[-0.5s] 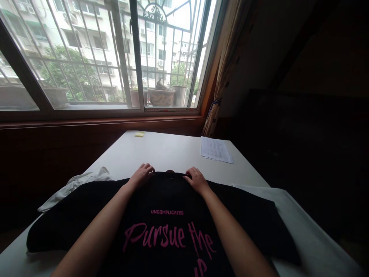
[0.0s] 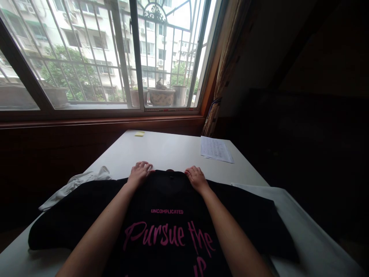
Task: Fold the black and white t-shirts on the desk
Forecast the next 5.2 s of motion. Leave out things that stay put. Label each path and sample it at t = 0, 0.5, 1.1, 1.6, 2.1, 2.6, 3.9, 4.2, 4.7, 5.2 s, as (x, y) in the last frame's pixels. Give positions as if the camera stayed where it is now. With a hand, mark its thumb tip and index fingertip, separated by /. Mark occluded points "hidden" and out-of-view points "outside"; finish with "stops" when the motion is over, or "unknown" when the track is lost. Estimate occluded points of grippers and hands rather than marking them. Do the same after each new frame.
black t-shirt with pink lettering: (168, 246) (167, 246) (168, 249) (168, 252) (169, 253) (169, 251) (168, 249) (168, 250) (168, 250) (167, 236)
left hand: (154, 170)/(153, 167) (154, 170)/(152, 165) (157, 187)/(157, 176) (135, 220)/(140, 201) (144, 222)/(148, 202) (146, 190)/(143, 177) (148, 190)/(146, 177) (143, 190)/(142, 179) (141, 188)/(140, 179) (141, 183)/(140, 173)
right hand: (186, 173)/(185, 173) (191, 187)/(188, 177) (185, 206)/(187, 189) (189, 206)/(191, 190) (195, 211)/(196, 194) (197, 211)/(198, 194) unknown

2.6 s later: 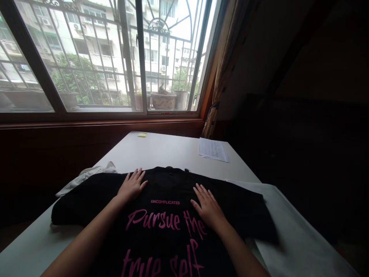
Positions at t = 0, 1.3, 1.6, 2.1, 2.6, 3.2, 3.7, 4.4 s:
black t-shirt with pink lettering: (166, 235) (165, 234) (166, 235) (166, 235) (165, 224) (166, 218) stops
left hand: (147, 182)/(145, 172) (149, 182)/(148, 172) (145, 183)/(144, 173) (143, 181)/(142, 173) (143, 176)/(142, 168) (144, 173)/(143, 166) (142, 223)/(148, 205) outside/(69, 261)

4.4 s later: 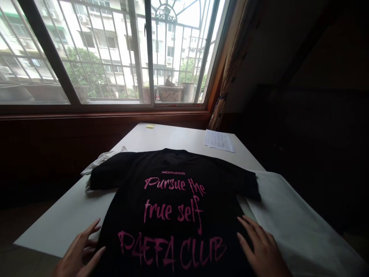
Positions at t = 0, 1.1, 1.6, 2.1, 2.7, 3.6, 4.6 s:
left hand: (102, 244)/(99, 220) (79, 267)/(83, 239) unknown

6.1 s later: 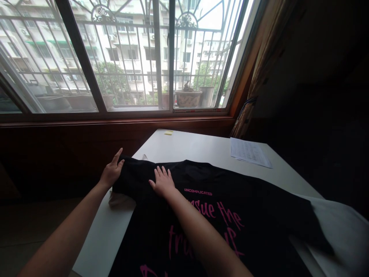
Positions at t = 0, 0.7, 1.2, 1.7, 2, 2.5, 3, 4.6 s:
left hand: (124, 160)/(121, 149) (128, 158)/(125, 148) (140, 165)/(144, 154) (177, 198)/(178, 184) (179, 185)/(177, 174) (178, 174)/(174, 166) stops
right hand: (149, 180)/(155, 170) (121, 264)/(121, 233) outside/(115, 248) outside/(137, 276) (214, 208)/(215, 194) (231, 183)/(236, 176) (244, 183)/(244, 175) unknown

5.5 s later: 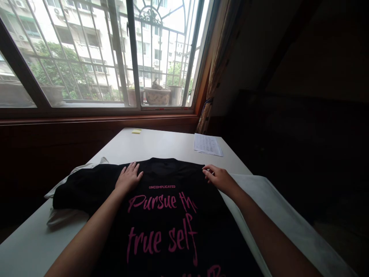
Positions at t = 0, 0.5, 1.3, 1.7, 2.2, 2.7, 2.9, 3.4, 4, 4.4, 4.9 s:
left hand: (143, 172)/(139, 164) (154, 171)/(155, 162) (209, 177)/(208, 168) (203, 171)/(202, 162) (199, 170)/(198, 160) (195, 172)/(195, 164) (195, 173)/(196, 164) (194, 173)/(199, 164) (210, 179)/(211, 170) (211, 178)/(212, 169) (213, 189)/(214, 178)
right hand: (204, 173)/(202, 172) (209, 213)/(208, 196) (216, 228)/(213, 206) (217, 227)/(214, 206) (219, 227)/(213, 210) (224, 230)/(211, 218) (224, 230)/(212, 218) (227, 230)/(214, 219) (230, 235)/(213, 222) (227, 222)/(220, 207) (225, 223)/(218, 207)

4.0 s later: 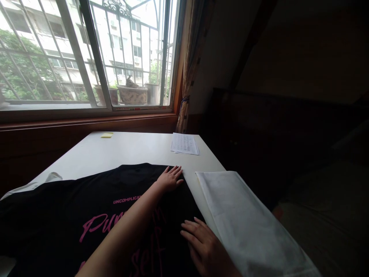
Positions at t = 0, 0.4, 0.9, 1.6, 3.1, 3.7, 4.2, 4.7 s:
black t-shirt with pink lettering: (125, 235) (124, 235) (125, 234) (127, 235) hidden (121, 240) (116, 245) (123, 241)
left hand: (183, 181)/(185, 171) (184, 180)/(186, 170) (185, 193)/(187, 180) (178, 187)/(178, 180) unknown
right hand: (197, 244)/(180, 233) (196, 229)/(189, 213) (193, 230)/(187, 214) (190, 238)/(179, 223) (167, 223)/(162, 221) (65, 240)/(61, 235) (84, 201)/(97, 185) (105, 191)/(108, 181)

